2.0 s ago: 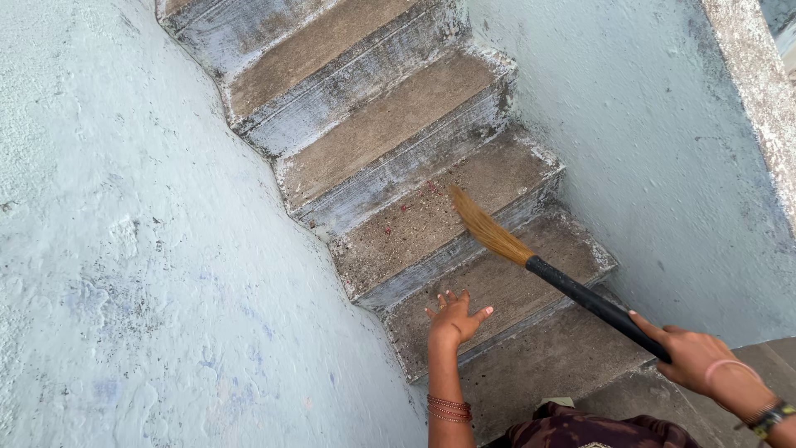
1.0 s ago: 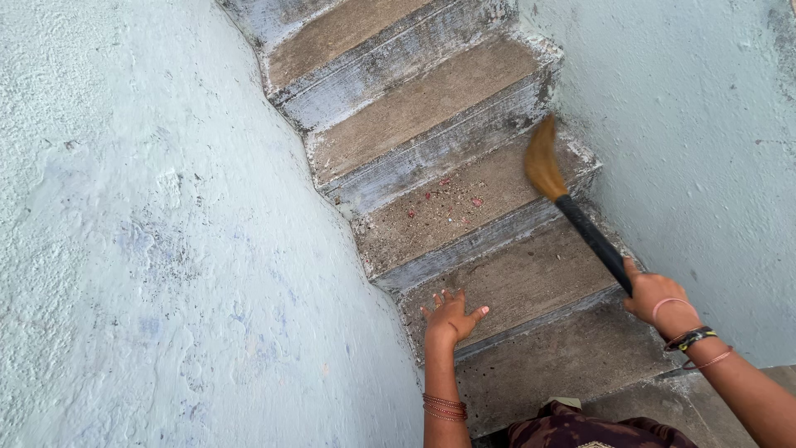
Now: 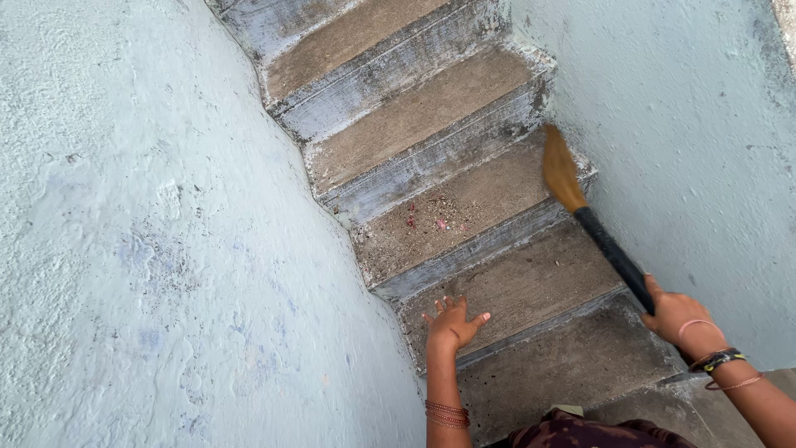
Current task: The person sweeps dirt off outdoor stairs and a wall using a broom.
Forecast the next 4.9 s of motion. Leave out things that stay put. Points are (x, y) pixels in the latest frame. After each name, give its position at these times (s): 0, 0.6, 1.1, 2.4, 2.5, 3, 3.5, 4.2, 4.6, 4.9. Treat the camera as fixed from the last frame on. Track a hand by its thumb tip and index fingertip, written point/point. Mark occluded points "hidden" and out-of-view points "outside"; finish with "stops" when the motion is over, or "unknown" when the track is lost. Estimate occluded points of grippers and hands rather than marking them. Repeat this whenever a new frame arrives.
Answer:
straw broom with black handle: (595, 229) (592, 280) (604, 260) (459, 334) (457, 319) (440, 314) (433, 316) (402, 328) (435, 316) (455, 345)
left hand: (490, 315)/(461, 297) (509, 308)/(473, 280) (523, 284)/(486, 252) outside/(422, 425) outside outside outside outside outside outside
right hand: (650, 318)/(652, 272) (675, 385)/(671, 333) (646, 357)/(659, 313) (530, 386)/(511, 346) (511, 374)/(500, 342) (476, 380)/(474, 347) (464, 397)/(468, 357) (439, 374)/(438, 352) (455, 388)/(457, 361) (502, 402)/(495, 370)

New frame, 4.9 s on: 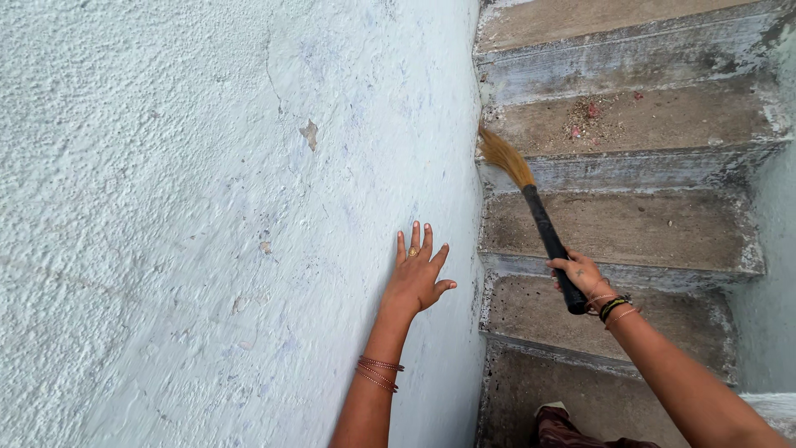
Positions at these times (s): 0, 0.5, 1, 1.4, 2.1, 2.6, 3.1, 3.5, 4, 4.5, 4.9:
straw broom with black handle: (539, 210) (519, 199) (523, 175) (507, 179) (584, 169) (553, 209) (550, 219) (510, 196) (540, 198) (582, 206) (625, 195)
left hand: (454, 286)/(445, 245) (458, 291)/(450, 251) (470, 277)/(455, 239) (493, 263)/(475, 231) (494, 250)/(482, 225) (510, 243)/(498, 218) (515, 246)/(503, 222) (508, 266)/(494, 240) (512, 272)/(499, 249) (523, 272)/(509, 249) (523, 275)/(508, 251)
right hand: (551, 263)/(555, 248) (533, 240)/(537, 232) (526, 216)/(534, 209) (504, 211)/(506, 215) (576, 208)/(579, 211) (539, 252)/(553, 245) (550, 271)/(566, 261) (517, 244)/(528, 228) (534, 249)/(556, 233) (554, 268)/(582, 263) (576, 231)/(582, 238)

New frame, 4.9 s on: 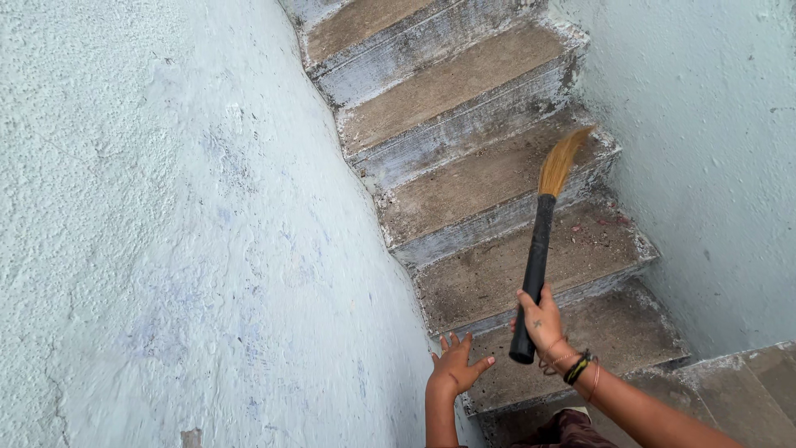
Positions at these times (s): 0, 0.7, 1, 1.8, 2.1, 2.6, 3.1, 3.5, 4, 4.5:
straw broom with black handle: (541, 234) (592, 218) (631, 215) (664, 223) (656, 220) (654, 187) (669, 189) (666, 205) (692, 204) (686, 224)
left hand: (496, 362)/(467, 334) (495, 362)/(468, 338) (501, 364)/(474, 339) (508, 339)/(481, 313) (514, 323)/(488, 297) (539, 328)/(509, 302) (551, 334)/(514, 310) (558, 315)/(512, 285) (535, 295)/(494, 258) (551, 303)/(505, 270)
right hand: (519, 291)/(527, 290) (597, 292)/(618, 267) (653, 276)/(671, 249) (675, 284)/(689, 260) (671, 289)/(688, 272) (671, 241)/(683, 234) (703, 256)/(709, 224) (713, 282)/(715, 245) (742, 286)/(743, 247) (721, 297)/(727, 268)

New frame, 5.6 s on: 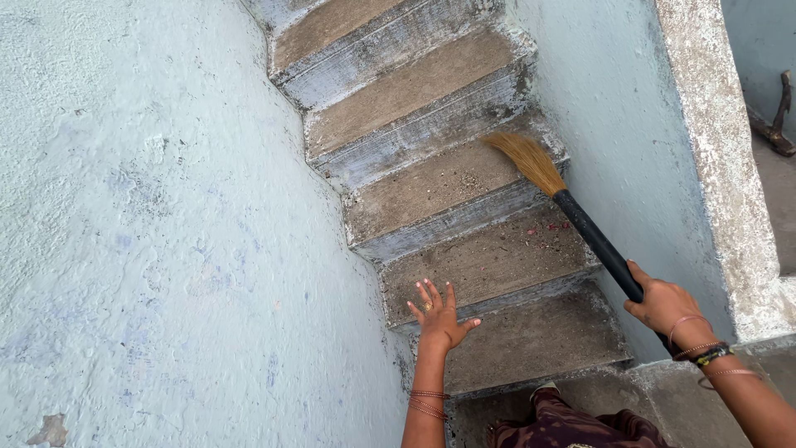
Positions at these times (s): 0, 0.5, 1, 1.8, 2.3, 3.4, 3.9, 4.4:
straw broom with black handle: (590, 233) (595, 234) (578, 194) (471, 209) (583, 205) (529, 274) (515, 246) (543, 212)
left hand: (482, 323)/(446, 285) (489, 332)/(452, 293) (485, 340)/(446, 305) (467, 347)/(424, 316) (453, 329)/(414, 302) (453, 312)/(419, 285) (460, 313)/(425, 284) (471, 316)/(437, 286)
right hand: (629, 308)/(632, 263) (629, 312)/(634, 267) (601, 256)/(612, 226) (497, 251)/(500, 231) (614, 272)/(623, 241) (641, 349)/(603, 297) (569, 302)/(562, 256) (577, 272)/(582, 231)

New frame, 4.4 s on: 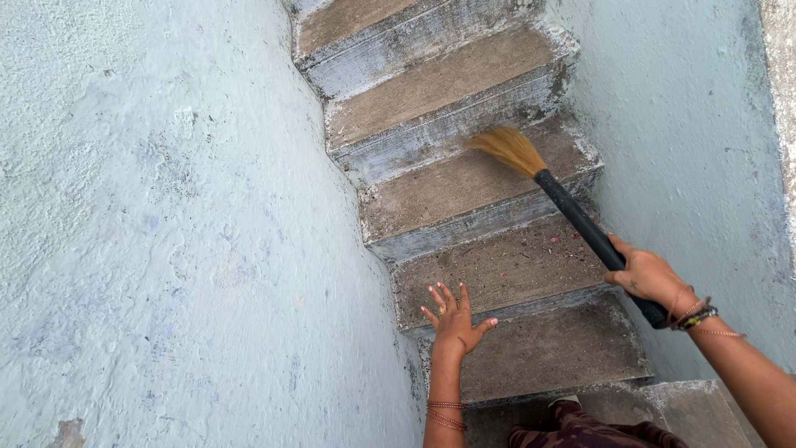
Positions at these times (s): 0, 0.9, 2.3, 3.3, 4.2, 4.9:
straw broom with black handle: (576, 215) (620, 216) (463, 193) (426, 242) (418, 285) (463, 277)
left hand: (499, 321)/(460, 286) (525, 314)/(483, 279) (464, 350)/(420, 328) (425, 368)/(381, 350) (432, 376)/(384, 355) (431, 378)/(384, 356)
right hand: (610, 280)/(616, 237) (623, 284)/(646, 242) (540, 215)/(503, 194) (482, 294)/(469, 253) (446, 345)/(447, 314) (476, 338)/(483, 326)

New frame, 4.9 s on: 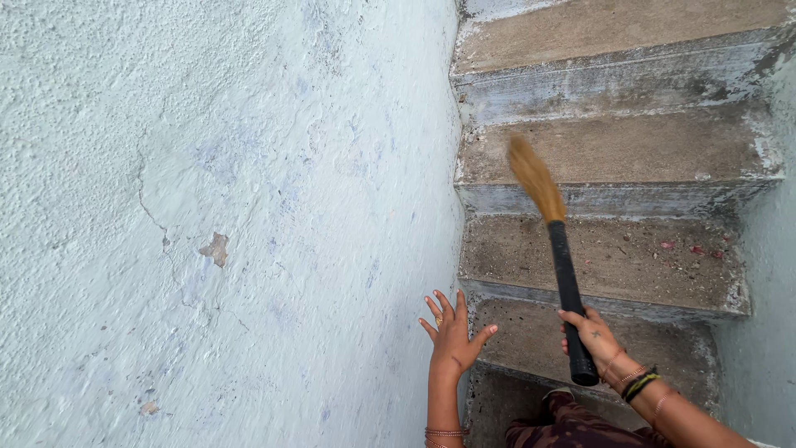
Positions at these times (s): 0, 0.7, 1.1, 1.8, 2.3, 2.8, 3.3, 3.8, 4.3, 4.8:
straw broom with black handle: (561, 253) (512, 231) (536, 204) (493, 220) (490, 224) (597, 243) (681, 207) (633, 262) (655, 277) (517, 233)
left hand: (500, 328)/(456, 293) (492, 335)/(456, 297) (495, 336)/(455, 303) (494, 342)/(463, 300) (490, 350)/(450, 312) (464, 356)/(446, 305) (413, 335)/(412, 302) (422, 343)/(419, 308) (424, 341)/(421, 308) (436, 352)/(434, 314)
right hand: (553, 313)/(559, 306) (493, 288)/(519, 268) (531, 243)/(534, 245) (488, 284)/(503, 259) (494, 277)/(498, 270) (565, 302)/(573, 292) (666, 251)/(658, 260) (592, 307)/(600, 302) (601, 321)/(613, 312) (529, 271)/(530, 277)

